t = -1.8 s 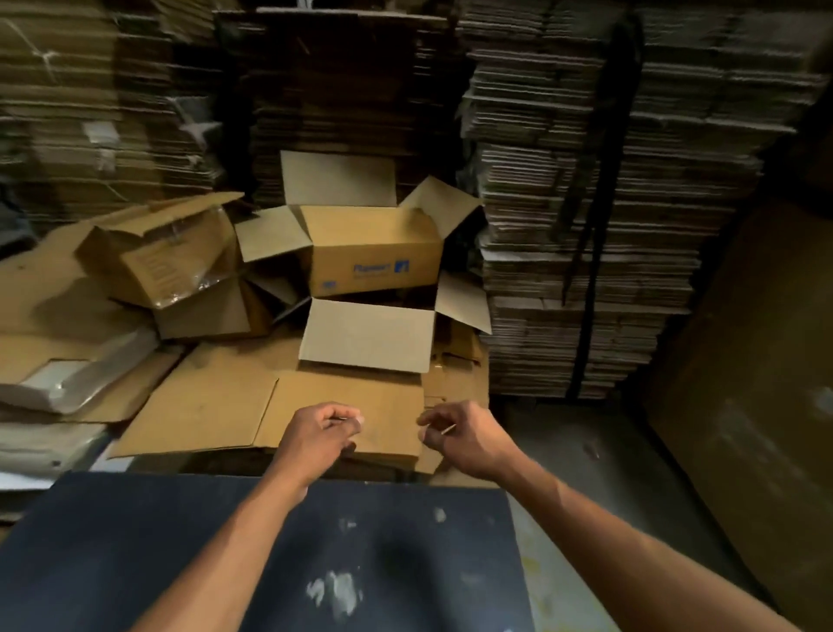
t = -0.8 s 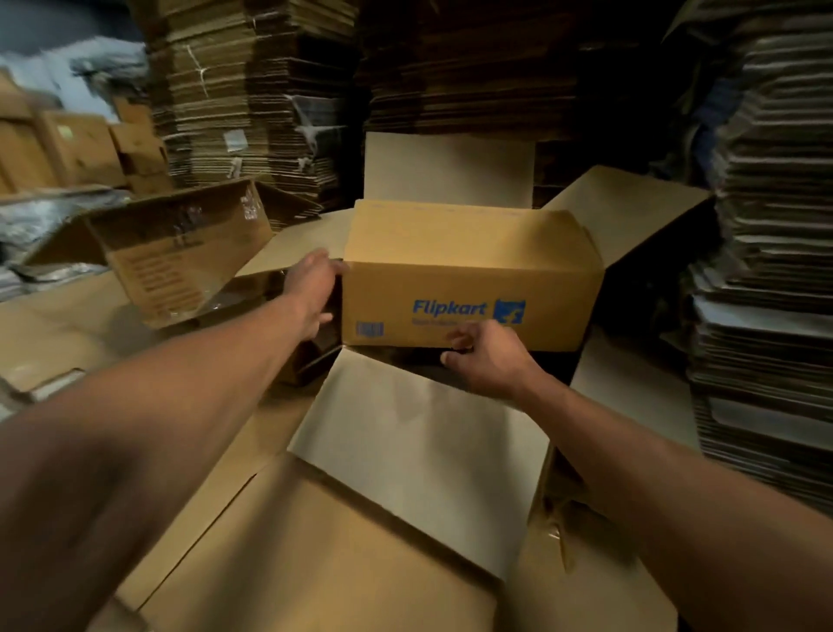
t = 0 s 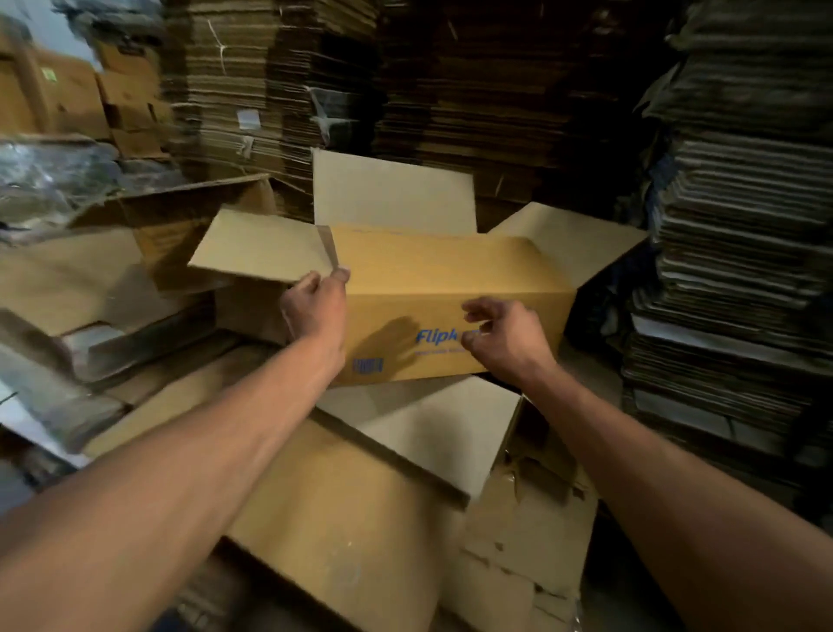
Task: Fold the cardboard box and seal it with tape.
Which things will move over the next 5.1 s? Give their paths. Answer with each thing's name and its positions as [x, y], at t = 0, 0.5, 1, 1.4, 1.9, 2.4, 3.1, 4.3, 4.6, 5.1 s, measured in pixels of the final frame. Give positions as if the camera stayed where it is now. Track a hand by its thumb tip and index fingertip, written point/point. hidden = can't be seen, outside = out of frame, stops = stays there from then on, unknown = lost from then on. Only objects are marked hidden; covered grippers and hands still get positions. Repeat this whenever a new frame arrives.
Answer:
yellow-brown Flipkart cardboard box: [442, 297] outside hidden outside hidden outside outside hidden outside outside
left hand: [346, 266]/[343, 277] outside unknown
right hand: [464, 335]/[464, 309] outside/[298, 583] unknown

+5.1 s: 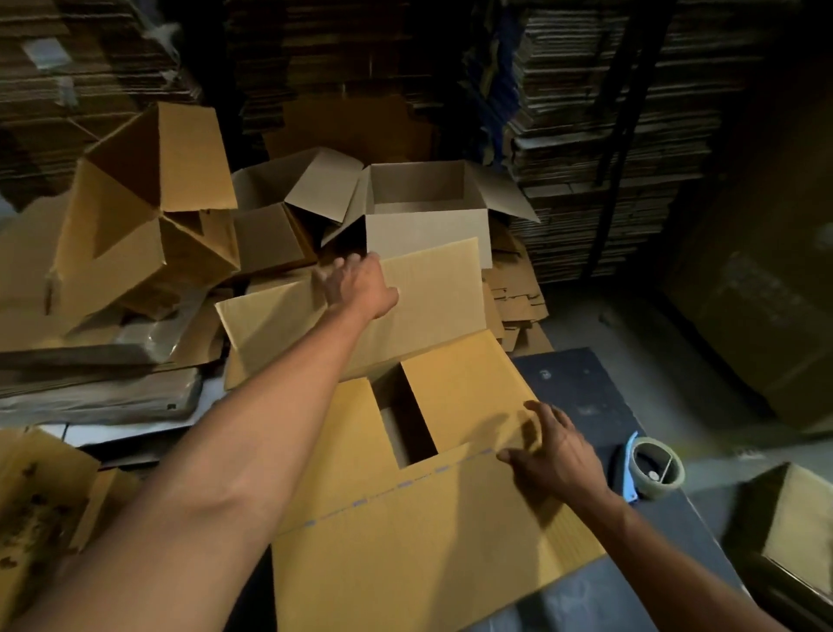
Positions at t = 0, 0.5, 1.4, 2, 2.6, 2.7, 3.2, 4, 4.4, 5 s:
yellow-brown Flipkart cardboard box: [416, 476] [418, 512] [432, 527] [508, 524] [503, 529] [504, 527] [499, 520] stops
blue tape dispenser with clear tape roll: [648, 468] [648, 468] [651, 479] [561, 419] [492, 467] [486, 474] [479, 485] [408, 538] [378, 553] [361, 562]
left hand: [396, 291]/[375, 264] [466, 504]/[444, 486] [484, 508]/[462, 483] [509, 507]/[472, 457] [437, 519]/[414, 476] [434, 519]/[413, 475] [390, 488]/[426, 503] [314, 567]/[325, 566] [308, 582]/[319, 583] [327, 567]/[339, 577]
right hand: [497, 452]/[527, 399] [517, 490]/[566, 431] [633, 457]/[613, 453] [562, 411]/[564, 395] [504, 486]/[477, 423] [500, 496]/[474, 434] [497, 499]/[471, 444] [437, 528]/[387, 471] [418, 540]/[366, 487] [408, 551]/[366, 499]

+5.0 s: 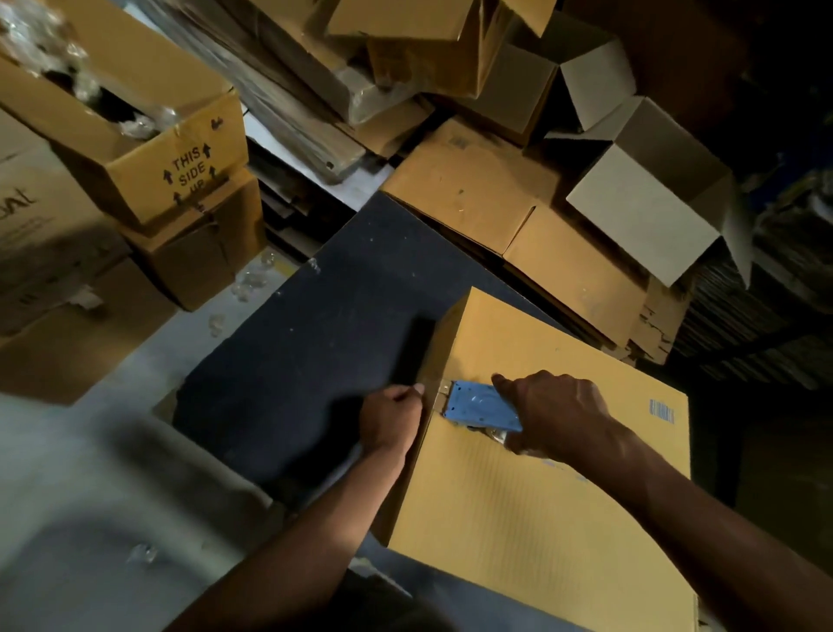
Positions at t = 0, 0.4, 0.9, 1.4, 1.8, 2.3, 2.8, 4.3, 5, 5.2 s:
yellow-brown Flipkart cardboard box: [547, 469] [547, 469] [550, 465] [565, 475] [560, 479] [560, 471] [517, 457] [453, 430] [458, 435] [448, 432]
blue tape dispenser with clear tape roll: [483, 409] [484, 409] [484, 408] [498, 417] [556, 446] [549, 444] [557, 461] [519, 455] [578, 492] [579, 492]
left hand: [420, 385]/[426, 399] [424, 383]/[421, 397] [459, 404]/[443, 356] [480, 451]/[454, 382] [483, 453]/[458, 387] [540, 501]/[518, 415] [477, 473]/[471, 392] [479, 495]/[480, 415] [545, 547]/[530, 445] [568, 555]/[545, 454]
right hand: [502, 431]/[495, 371] [502, 433]/[496, 372] [495, 433]/[478, 355] [534, 434]/[488, 388] [584, 462]/[543, 421] [577, 462]/[541, 421] [581, 468]/[544, 430] [549, 473]/[532, 444] [613, 506]/[583, 472] [608, 507]/[582, 474]

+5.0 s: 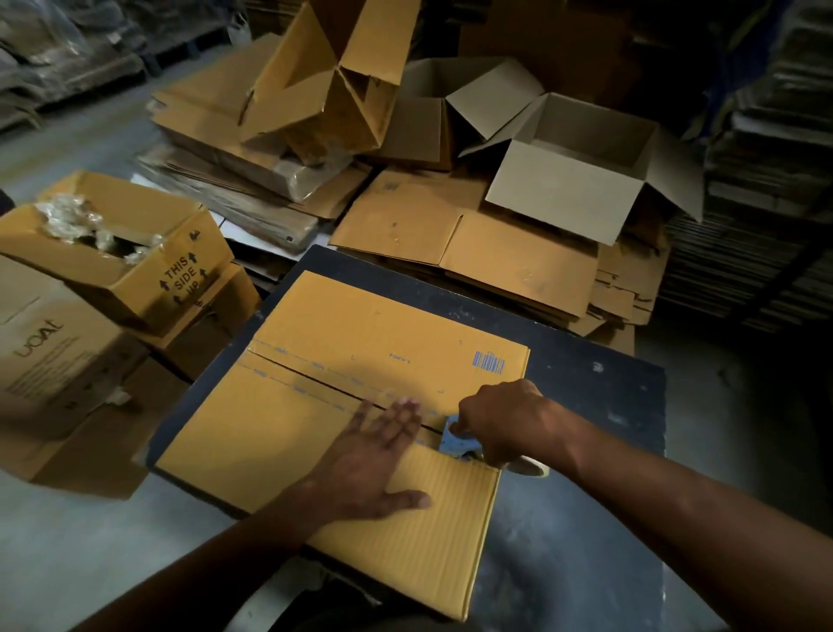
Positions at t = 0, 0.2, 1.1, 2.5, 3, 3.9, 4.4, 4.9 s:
yellow-brown Flipkart cardboard box: [358, 417] [356, 418] [367, 418] [426, 428] [412, 431] [371, 396] [311, 361] [357, 351]
blue tape dispenser with clear tape roll: [469, 442] [470, 442] [559, 467] [604, 541] [613, 527] stops
left hand: [431, 497]/[417, 409] [464, 503]/[439, 416] [504, 492]/[473, 421] [544, 533]/[556, 471] [507, 452]/[507, 413] [382, 370]/[377, 317] [228, 323]/[253, 314] [303, 299]/[317, 278]
right hand: [491, 444]/[466, 421] [485, 445]/[466, 423] [592, 484]/[529, 443] [602, 525]/[574, 499] [555, 431]/[558, 410] [416, 381]/[417, 360] [273, 326]/[286, 302] [354, 327]/[367, 300]

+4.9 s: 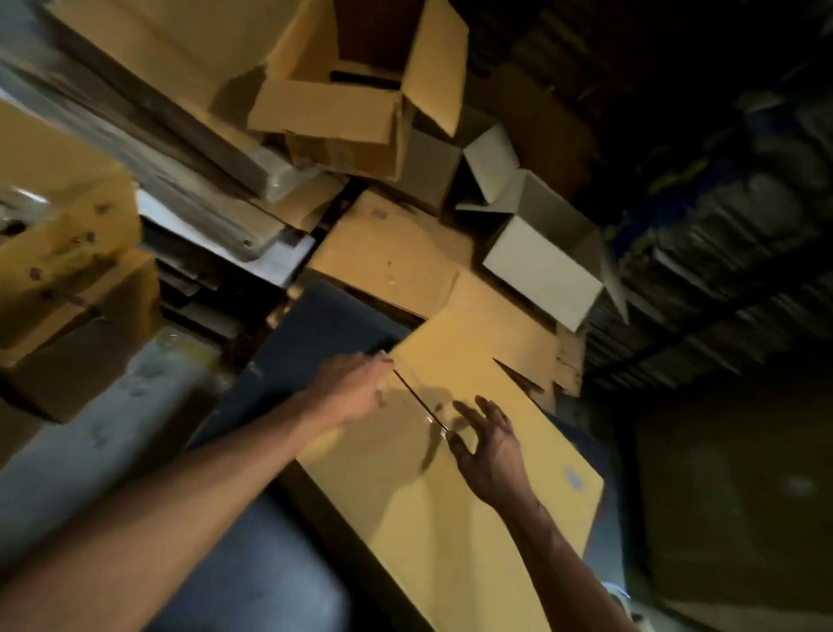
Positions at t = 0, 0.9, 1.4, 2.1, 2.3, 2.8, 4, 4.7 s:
yellow-brown Flipkart cardboard box: [449, 463] [493, 463] [502, 458] [505, 450] stops
blue tape dispenser with clear tape roll: [621, 602] [621, 602] [607, 616] outside [595, 624] [549, 631] [530, 598] [519, 596]
left hand: [383, 391]/[394, 362] [532, 600]/[569, 536] [546, 583]/[541, 525] [564, 596]/outside [573, 579]/[575, 609] [457, 600]/[460, 597] [389, 593]/[379, 591] [403, 596]/[397, 589]
right hand: [451, 436]/[456, 401] [598, 533]/[612, 529] [618, 625]/[610, 578] outside/[623, 610] outside/[603, 584] outside/[545, 593] [550, 601]/[526, 558] [550, 595]/[509, 548]

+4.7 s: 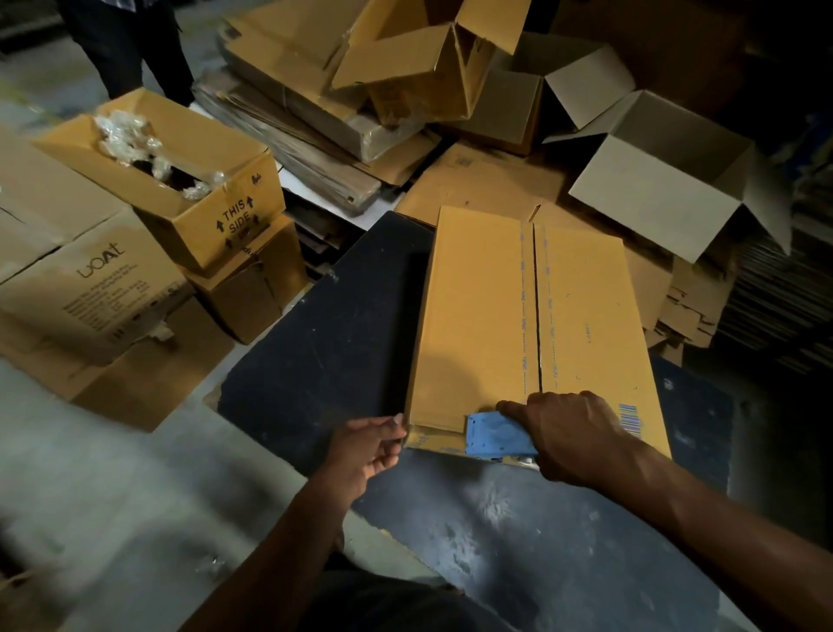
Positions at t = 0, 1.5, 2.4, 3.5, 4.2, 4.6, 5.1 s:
yellow-brown Flipkart cardboard box: [534, 332] [535, 334] [529, 341] [528, 343] stops
blue tape dispenser with clear tape roll: [501, 437] [499, 439] [588, 457] [677, 474] [685, 479] [730, 479] [800, 492]
left hand: [405, 427]/[404, 426] [451, 446]/[454, 412] [428, 439]/[451, 410] [482, 467]/[538, 423] [605, 511]/[585, 463] [597, 498]/[585, 450] [603, 505]/[585, 453]
right hand: [534, 442]/[496, 395] [532, 457]/[476, 380] [621, 471]/[549, 435] [692, 480]/[641, 448] [696, 474]/[636, 450] [730, 477]/[668, 452] [808, 499]/[739, 462]

